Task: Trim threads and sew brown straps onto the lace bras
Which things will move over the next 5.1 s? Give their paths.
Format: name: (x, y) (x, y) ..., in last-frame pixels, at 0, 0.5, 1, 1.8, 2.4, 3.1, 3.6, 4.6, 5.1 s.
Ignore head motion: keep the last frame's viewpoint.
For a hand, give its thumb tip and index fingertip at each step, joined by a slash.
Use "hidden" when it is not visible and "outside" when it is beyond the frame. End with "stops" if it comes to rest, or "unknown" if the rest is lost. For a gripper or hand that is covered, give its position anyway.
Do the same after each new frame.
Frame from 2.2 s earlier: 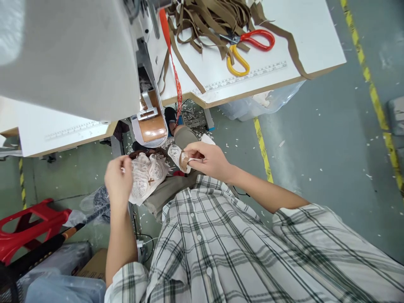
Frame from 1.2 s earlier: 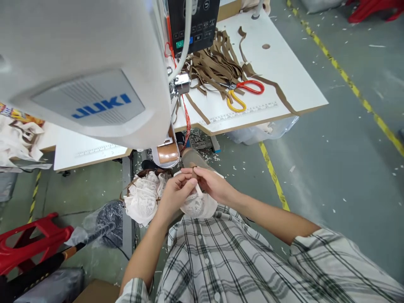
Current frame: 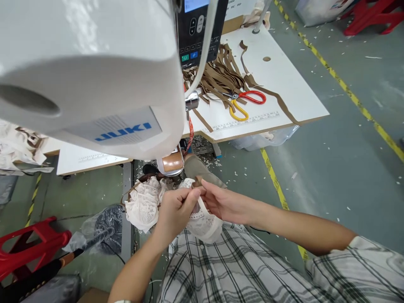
white lace bra with brown straps: (203, 222) (204, 224) (200, 202) (189, 171) (191, 171) (192, 170) (189, 173) (177, 178) (186, 180)
left hand: (199, 191)/(192, 212) (203, 197)/(195, 214) (181, 185)/(181, 184) (189, 177)/(178, 159) (184, 176)/(176, 158) (184, 176)/(177, 157) (182, 178)/(175, 162) (166, 169)/(157, 164) (170, 181)/(161, 173)
right hand: (197, 179)/(192, 200) (206, 168)/(195, 188) (187, 161)/(185, 165) (172, 140)/(173, 144) (171, 136)/(171, 141) (172, 137)/(170, 141) (177, 137)/(173, 137) (174, 164)/(183, 155) (180, 168)/(185, 160)

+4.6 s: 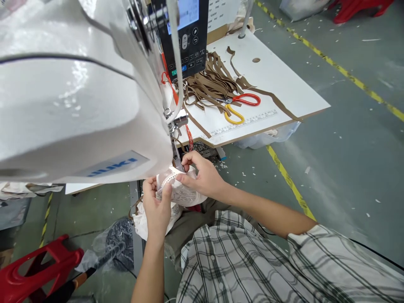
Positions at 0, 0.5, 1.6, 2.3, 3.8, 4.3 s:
white lace bra with brown straps: (180, 190) (189, 192) (213, 197) (212, 200) (209, 206) (206, 199)
left hand: (167, 183)/(159, 177) (172, 194)/(164, 186) (203, 215)/(210, 225) (201, 216)/(208, 227) (210, 221)/(208, 221) (203, 207)/(200, 212)
right hand: (175, 178)/(183, 167) (181, 181)/(185, 171) (223, 202)/(223, 209) (220, 206)/(221, 210) (212, 211)/(212, 214) (210, 202)/(202, 200)

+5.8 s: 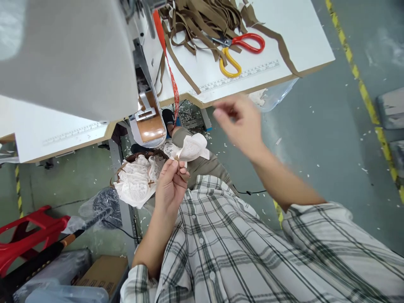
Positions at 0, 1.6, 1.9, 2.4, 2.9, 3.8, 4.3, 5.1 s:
white lace bra with brown straps: (189, 149) hidden (190, 145) (179, 152) (180, 153) (178, 154) (179, 154) (173, 152)
scissors with red and yellow handles: (235, 50) (270, 100) (231, 170) (211, 173) (213, 175) (211, 175) (210, 174) (216, 52)
right hand: (215, 111)/(212, 106) (267, 107)/(269, 85) (236, 180)/(228, 162) (219, 182)/(209, 169) (220, 185)/(208, 171) (218, 185)/(209, 171) (216, 184)/(205, 172) (182, 95)/(180, 107)

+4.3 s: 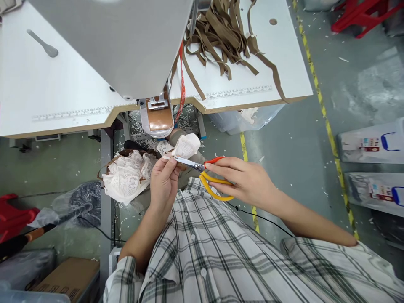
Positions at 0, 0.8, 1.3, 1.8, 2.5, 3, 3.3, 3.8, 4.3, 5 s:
white lace bra with brown straps: (183, 146) (177, 145) (169, 151) (176, 148) (177, 143) stops
scissors with red and yellow handles: (206, 171) (225, 65) stops
black thread snips on a red cord: hidden hidden (231, 133) (214, 141) (177, 156) stops
left hand: (176, 158)/(175, 159) (164, 156)/(161, 157) (162, 160)/(157, 160) (170, 158)/(166, 159) (173, 158)/(169, 158) stops
right hand: (212, 180)/(203, 167) (191, 95)/(187, 107) (218, 118)/(215, 111) unknown

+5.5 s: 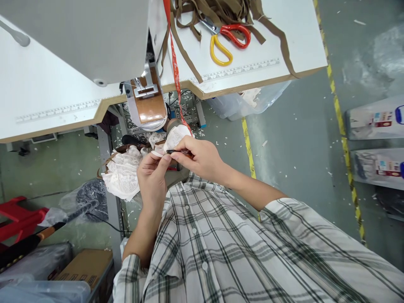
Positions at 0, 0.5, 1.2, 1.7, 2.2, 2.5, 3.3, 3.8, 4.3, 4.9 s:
white lace bra with brown straps: (174, 137) (177, 137) (178, 137) (179, 136) (178, 136) (178, 136) (179, 137) (182, 138) (216, 149) (174, 143)
black thread snips on a red cord: (175, 151) (182, 146) (179, 150) (178, 149) (177, 149) (177, 149) (184, 147) hidden hidden hidden
left hand: (170, 155)/(166, 155) (171, 153)/(167, 154) (171, 152)/(167, 151) (172, 152)/(169, 151) (172, 151)/(168, 150) (173, 152)/(168, 150) (173, 151)/(167, 153) (181, 154)/(185, 160) (182, 170)/(183, 164) (140, 176)/(135, 167)
right hand: (172, 155)/(176, 154) (179, 148)/(181, 148) (178, 154)/(178, 150) (176, 152)/(176, 150) (175, 151)/(176, 151) (176, 152)/(178, 153) (181, 146)/(180, 149) (185, 159)/(180, 155) (223, 112)/(223, 126) (175, 154)/(174, 139)

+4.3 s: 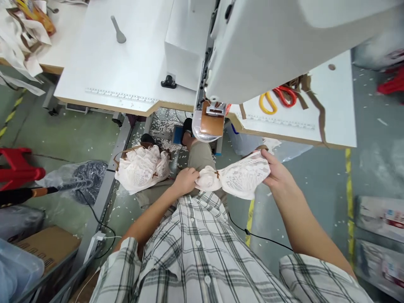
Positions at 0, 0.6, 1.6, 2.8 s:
white lace bra with brown straps: (235, 177) (196, 156) (195, 150) (195, 150)
white lace bra with brown straps: hidden (140, 165) (124, 244) (199, 173)
left hand: (198, 183)/(200, 178) (158, 172)/(157, 162) (55, 285)/(72, 243) (160, 155)/(155, 140)
right hand: (261, 147)/(254, 159) (196, 165)/(200, 152) (168, 176)/(167, 176) (257, 156)/(254, 144)

